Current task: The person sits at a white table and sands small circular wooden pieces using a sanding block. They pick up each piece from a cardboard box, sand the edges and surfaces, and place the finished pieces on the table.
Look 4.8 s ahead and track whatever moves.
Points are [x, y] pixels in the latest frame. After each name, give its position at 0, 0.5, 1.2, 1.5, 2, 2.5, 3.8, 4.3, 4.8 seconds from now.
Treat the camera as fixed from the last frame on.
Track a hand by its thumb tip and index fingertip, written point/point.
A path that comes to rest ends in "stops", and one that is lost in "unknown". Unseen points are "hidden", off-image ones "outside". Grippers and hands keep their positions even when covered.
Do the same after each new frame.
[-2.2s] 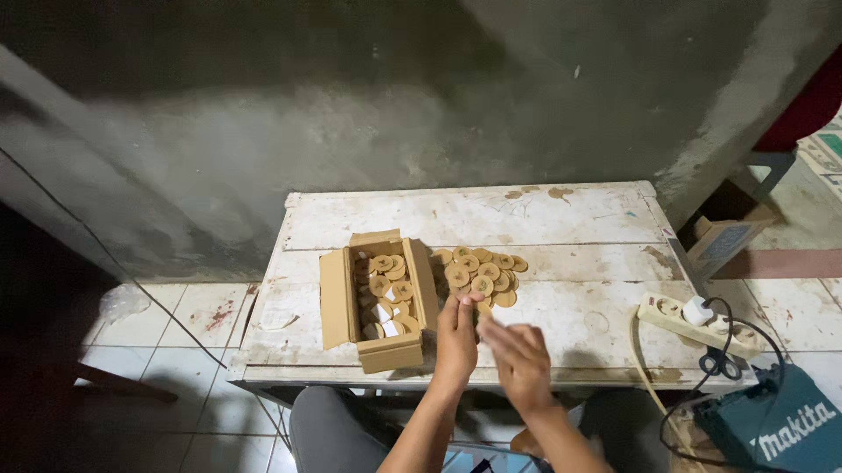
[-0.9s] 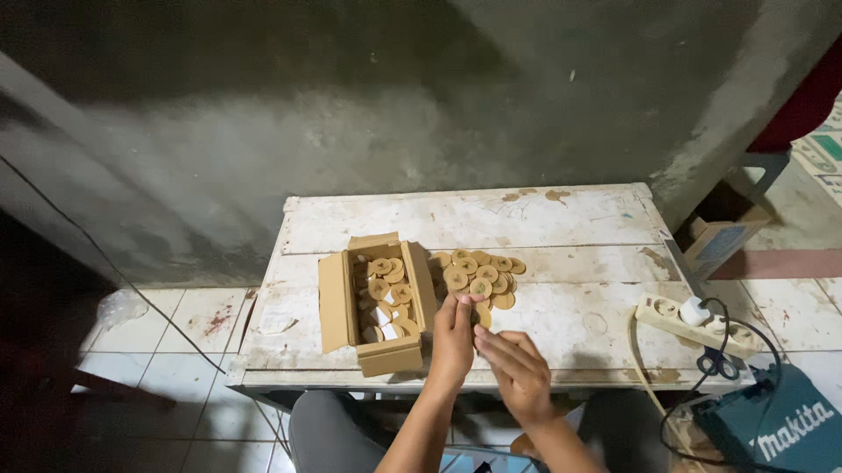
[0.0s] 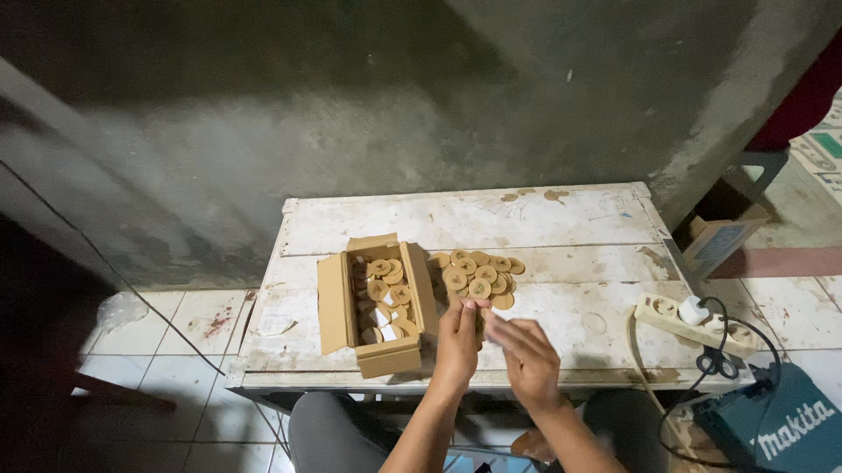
small sanding block: [496, 330] [497, 329] [492, 340] [494, 337] [492, 349] [510, 320] [501, 331] stops
right hand: [499, 339]/[487, 328] [503, 336]/[489, 325] [492, 348]/[479, 338] [495, 348]/[483, 338] [490, 358]/[477, 347] [514, 329]/[502, 316] [505, 340]/[492, 325] stops

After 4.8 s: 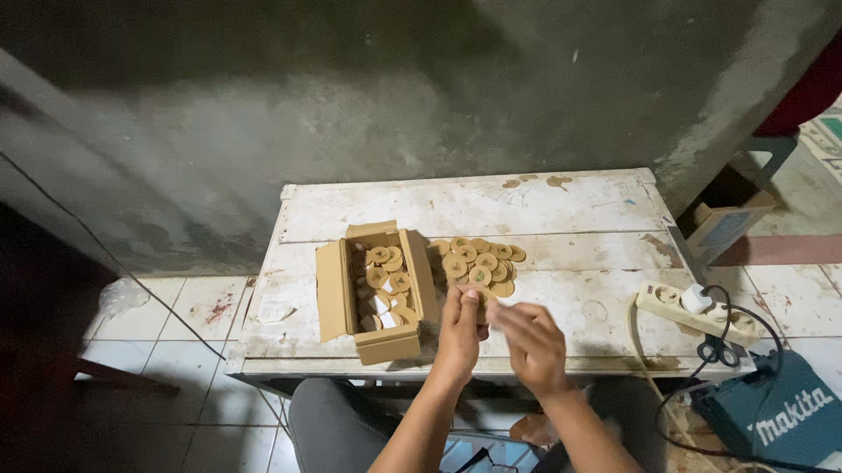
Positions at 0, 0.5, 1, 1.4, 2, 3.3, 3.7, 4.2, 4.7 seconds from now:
right hand: [501, 328]/[491, 314] [486, 334]/[480, 317] [492, 339]/[486, 326] [497, 322]/[491, 310] [496, 322]/[482, 320] [502, 318]/[485, 310] [492, 341]/[479, 328] [502, 318]/[490, 305] [498, 336]/[488, 322]

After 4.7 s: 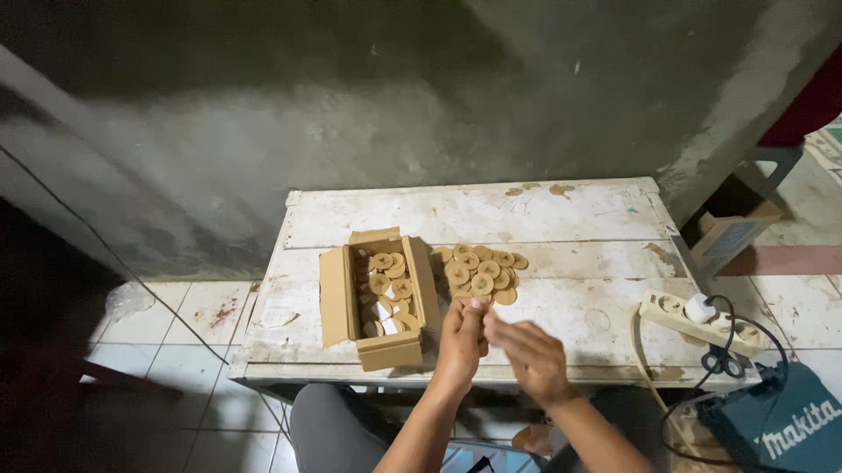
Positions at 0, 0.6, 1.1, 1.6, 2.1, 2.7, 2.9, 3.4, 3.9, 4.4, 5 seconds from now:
small sanding block: [500, 332] [501, 334] [500, 325] [499, 327] [498, 329] [497, 337] [490, 353] [491, 346] [502, 332] [506, 330] [489, 338]
left hand: [476, 302]/[479, 313] [474, 299]/[478, 314] [473, 300]/[476, 313] [473, 299]/[474, 313] [478, 302]/[494, 300] [474, 301]/[476, 316] [475, 301]/[475, 316] [475, 300]/[478, 316] [480, 301]/[479, 316] [481, 300]/[482, 318] [471, 297]/[473, 311]
right hand: [498, 344]/[487, 330] [497, 345]/[489, 331] [503, 329]/[492, 319] [500, 334]/[491, 324] [499, 332]/[486, 322] [507, 348]/[486, 339] [497, 366]/[477, 352] [500, 357]/[477, 345] [502, 344]/[491, 335] [506, 335]/[499, 328] [491, 348]/[476, 337]

